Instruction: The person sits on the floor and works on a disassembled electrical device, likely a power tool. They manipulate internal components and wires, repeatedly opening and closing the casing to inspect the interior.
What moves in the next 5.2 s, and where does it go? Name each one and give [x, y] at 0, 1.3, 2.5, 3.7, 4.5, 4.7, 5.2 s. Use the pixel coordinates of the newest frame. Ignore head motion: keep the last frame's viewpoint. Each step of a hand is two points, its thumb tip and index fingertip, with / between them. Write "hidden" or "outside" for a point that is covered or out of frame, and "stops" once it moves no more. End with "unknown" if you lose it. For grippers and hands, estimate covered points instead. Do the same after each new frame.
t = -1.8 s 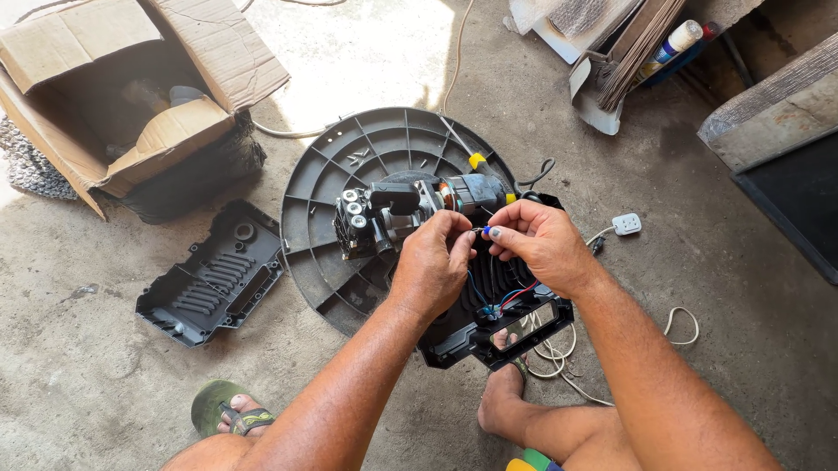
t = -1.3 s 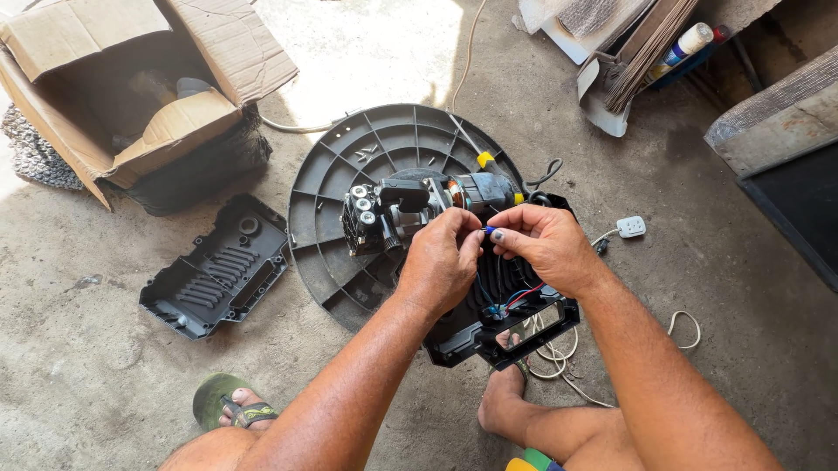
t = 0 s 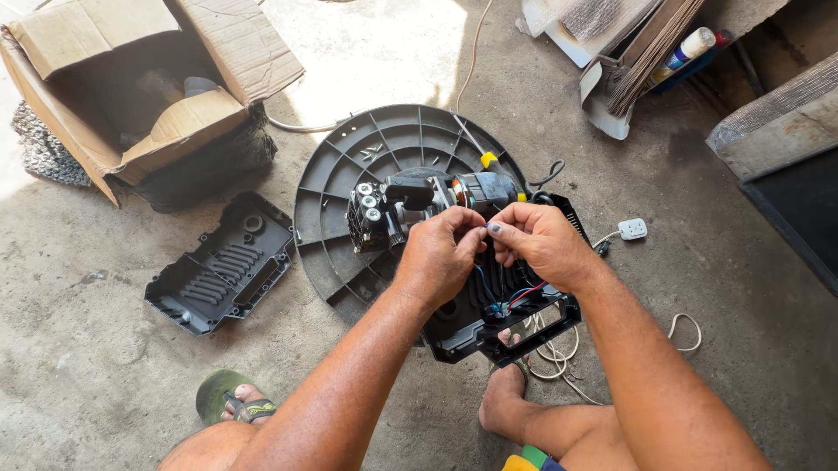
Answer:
blue wire connector with wires: [487, 229] [482, 228] [481, 226] [478, 228] [497, 215] [518, 223] [518, 223]
left hand: [481, 232]/[483, 227] [478, 232]/[473, 231] [474, 231]/[473, 219] [474, 230]/[470, 230] [494, 216]/[492, 209] [505, 222]/[508, 197] [508, 248]/[509, 194]
right hand: [495, 230]/[490, 233] [484, 216]/[484, 231] [490, 227]/[479, 219] [479, 213]/[485, 239] [497, 199]/[499, 223] [503, 179]/[503, 188] [507, 183]/[501, 173]

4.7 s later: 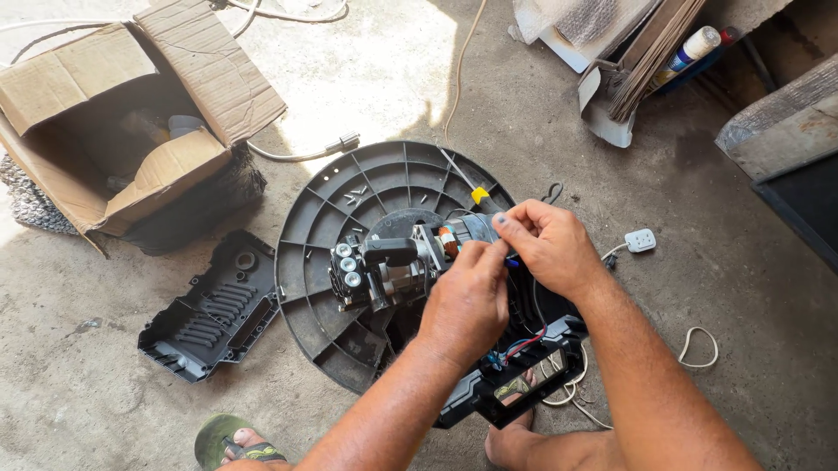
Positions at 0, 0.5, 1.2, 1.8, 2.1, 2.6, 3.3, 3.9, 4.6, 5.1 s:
left hand: [503, 273]/[505, 245] [507, 299]/[506, 239] [501, 307]/[506, 265] [500, 308]/[506, 273] [507, 317]/[510, 276] [530, 334]/[524, 292] [336, 216]/[300, 201] [365, 264]/[332, 234] [370, 270]/[343, 258] [393, 295]/[360, 274]
right hand: [499, 221]/[500, 227] [505, 217]/[499, 204] [486, 202]/[492, 205] [470, 211]/[478, 215] [490, 209]/[487, 204] [509, 239]/[505, 219] [499, 237]/[492, 229] [517, 237]/[503, 227] [505, 235]/[510, 217] [511, 229]/[505, 231]

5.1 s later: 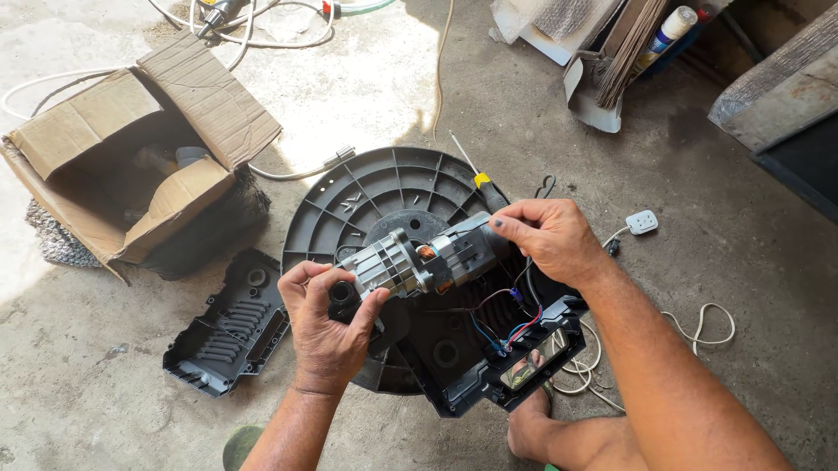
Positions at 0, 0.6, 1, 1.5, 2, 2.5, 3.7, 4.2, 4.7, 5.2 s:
grey motor and pump assembly: [412, 266] [408, 264] [405, 266] [410, 272] [420, 264] [424, 263] [403, 288] [406, 273] [408, 270] [416, 260]
left hand: [388, 296]/[355, 280] [374, 282]/[344, 271] [348, 260]/[337, 258] [342, 263]/[324, 254] [352, 267]/[336, 251] [342, 267]/[332, 245] [341, 259]/[339, 239] [371, 302]/[336, 235] [368, 280]/[352, 245] [352, 270]/[356, 259]
right hand: [496, 223]/[492, 226] [495, 236]/[489, 227] [488, 246]/[474, 235] [481, 232]/[477, 219] [494, 232]/[493, 211] [501, 241]/[501, 219] [376, 285]/[369, 268] [427, 294]/[419, 243] [429, 274]/[421, 224] [433, 268]/[424, 241]

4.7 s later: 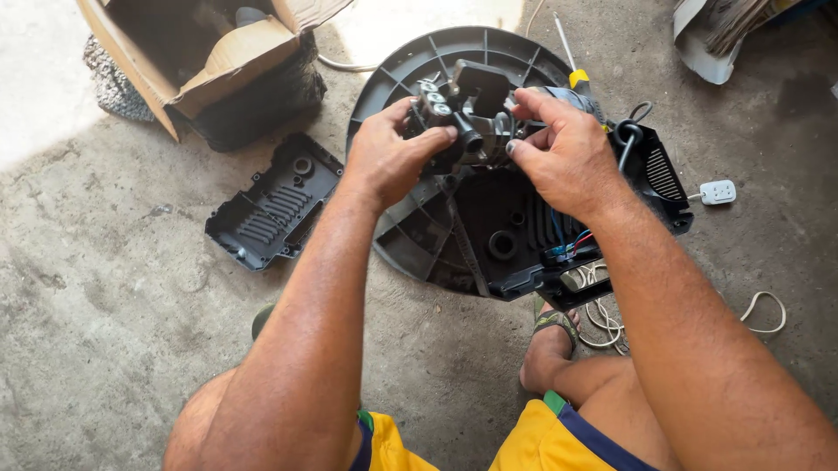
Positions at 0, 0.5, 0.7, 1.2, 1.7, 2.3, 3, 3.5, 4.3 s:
left hand: [453, 134]/[436, 103] [435, 123]/[434, 123] [437, 123]/[437, 126] [433, 121]/[432, 128] [433, 124]/[430, 131] [437, 139]/[432, 119] [452, 143]/[430, 106] [464, 143]/[451, 118] [431, 171]/[414, 116]
right hand: [514, 147]/[518, 90] [520, 142]/[516, 111] [526, 133]/[518, 107] [526, 125]/[523, 100] [578, 119]/[573, 102] [591, 142]/[594, 130] [500, 113]/[498, 80] [464, 99]/[458, 81] [487, 90]/[485, 64]

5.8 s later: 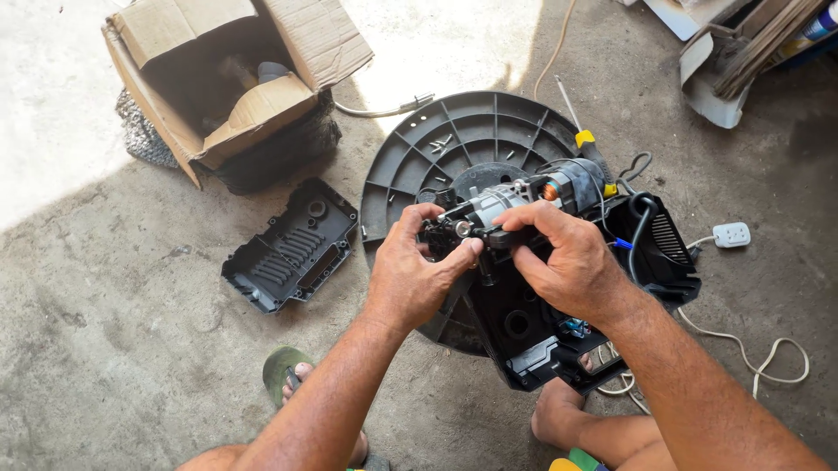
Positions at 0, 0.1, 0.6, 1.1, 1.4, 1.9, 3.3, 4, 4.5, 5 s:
grey motor and pump assembly: [513, 209] [515, 209] [512, 203] [519, 202] [515, 205] [512, 204] [548, 231] [574, 226] [580, 221] [565, 216]
left hand: [475, 248]/[440, 216] [453, 231]/[429, 209] [453, 204]/[439, 208] [437, 188]/[444, 200] [446, 203]/[430, 210] [448, 198]/[461, 213] [414, 180]/[457, 189] [450, 219]/[485, 188] [484, 235]/[499, 196] [458, 211]/[465, 179]
right hand: [514, 247]/[508, 228] [514, 245]/[510, 226] [521, 222]/[510, 201] [610, 152]/[618, 148] [602, 144]/[593, 152] [615, 119]/[585, 147] [664, 209]/[642, 189] [681, 174]/[639, 173] [666, 161]/[621, 172] [659, 154]/[610, 169]

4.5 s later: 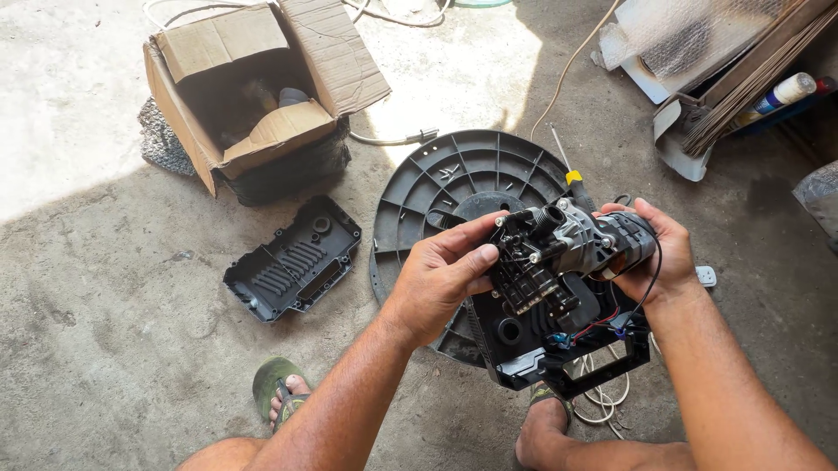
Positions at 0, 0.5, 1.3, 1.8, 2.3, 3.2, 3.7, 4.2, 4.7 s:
grey motor and pump assembly: [571, 245] [558, 240] [522, 237] [517, 233] [516, 232] [508, 225] stops
left hand: [493, 247]/[505, 216] [468, 228]/[474, 201] [424, 211]/[447, 201] [417, 214]/[436, 203] [421, 212]/[435, 206] [419, 202]/[437, 226] [431, 220]/[428, 218] [413, 223]/[423, 221] [418, 226]/[425, 214]
right hand: [642, 200]/[605, 207] [637, 193]/[595, 204] [618, 210]/[598, 195] [615, 207]/[600, 193] [609, 206]/[593, 189] [586, 201]/[576, 189] [582, 194]/[572, 182] [574, 193]/[560, 192] [566, 190]/[552, 200]

